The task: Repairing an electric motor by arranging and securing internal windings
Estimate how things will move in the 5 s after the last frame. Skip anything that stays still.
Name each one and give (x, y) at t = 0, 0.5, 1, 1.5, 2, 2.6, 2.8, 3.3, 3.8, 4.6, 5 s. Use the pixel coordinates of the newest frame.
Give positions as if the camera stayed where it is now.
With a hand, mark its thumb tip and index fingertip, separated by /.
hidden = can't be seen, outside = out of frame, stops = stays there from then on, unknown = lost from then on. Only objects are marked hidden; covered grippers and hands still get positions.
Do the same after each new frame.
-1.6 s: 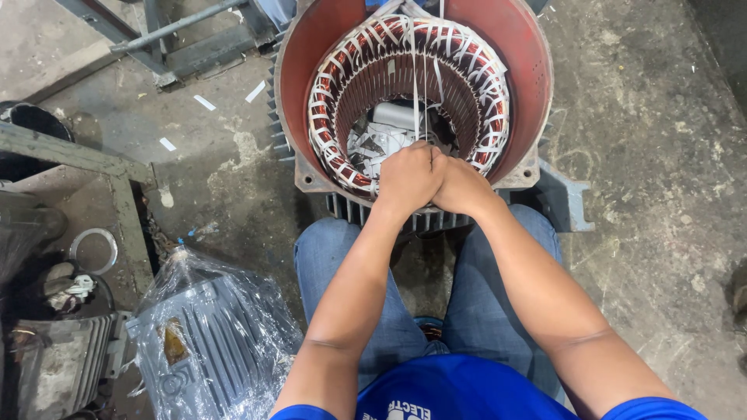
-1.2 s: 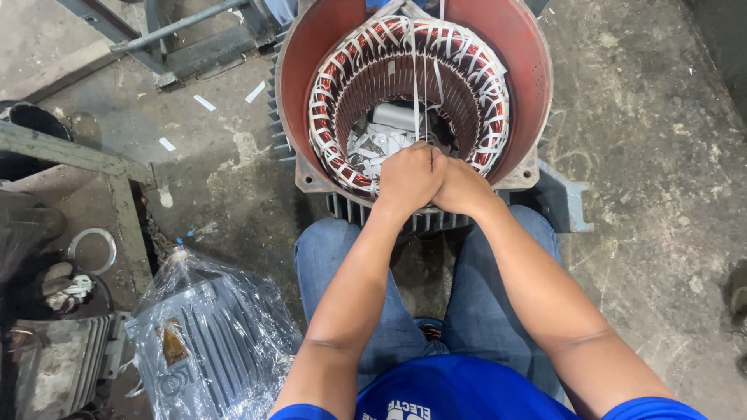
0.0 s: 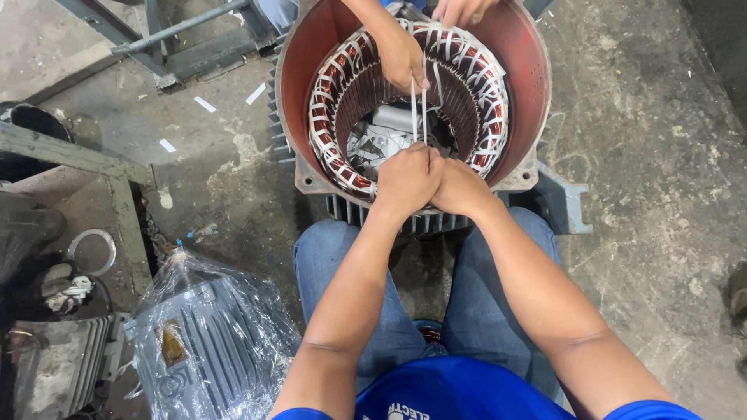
white lacing tape: (418, 112) (411, 110) (389, 2) (389, 2) (410, 10) (406, 12) (404, 45) (382, 35) (383, 37) (379, 54) (386, 65)
flat pointed stick tool: hidden hidden (502, 100) (489, 116) (480, 122) (482, 121) (482, 122) (431, 70) (412, 117) (378, 202) hidden
left hand: (436, 153)/(430, 166) (432, 147)/(433, 146) (410, 140)/(399, 115) (423, 129)/(420, 125) (418, 53)/(406, 53) (415, 52)/(411, 50) (415, 81)/(414, 86) (394, 76)/(401, 81) (395, 74)/(400, 75) (439, 70)/(435, 57) (405, 80)/(399, 83)
right hand: (423, 185)/(432, 185) (426, 174)/(438, 174) (509, 139)/(502, 84) (484, 124)/(487, 96) (484, 134)/(484, 119) (485, 134)/(482, 119) (485, 132)/(484, 121) (411, 87)/(413, 88) (409, 101)/(407, 78) (347, 181)/(352, 183) (359, 186)/(364, 194)

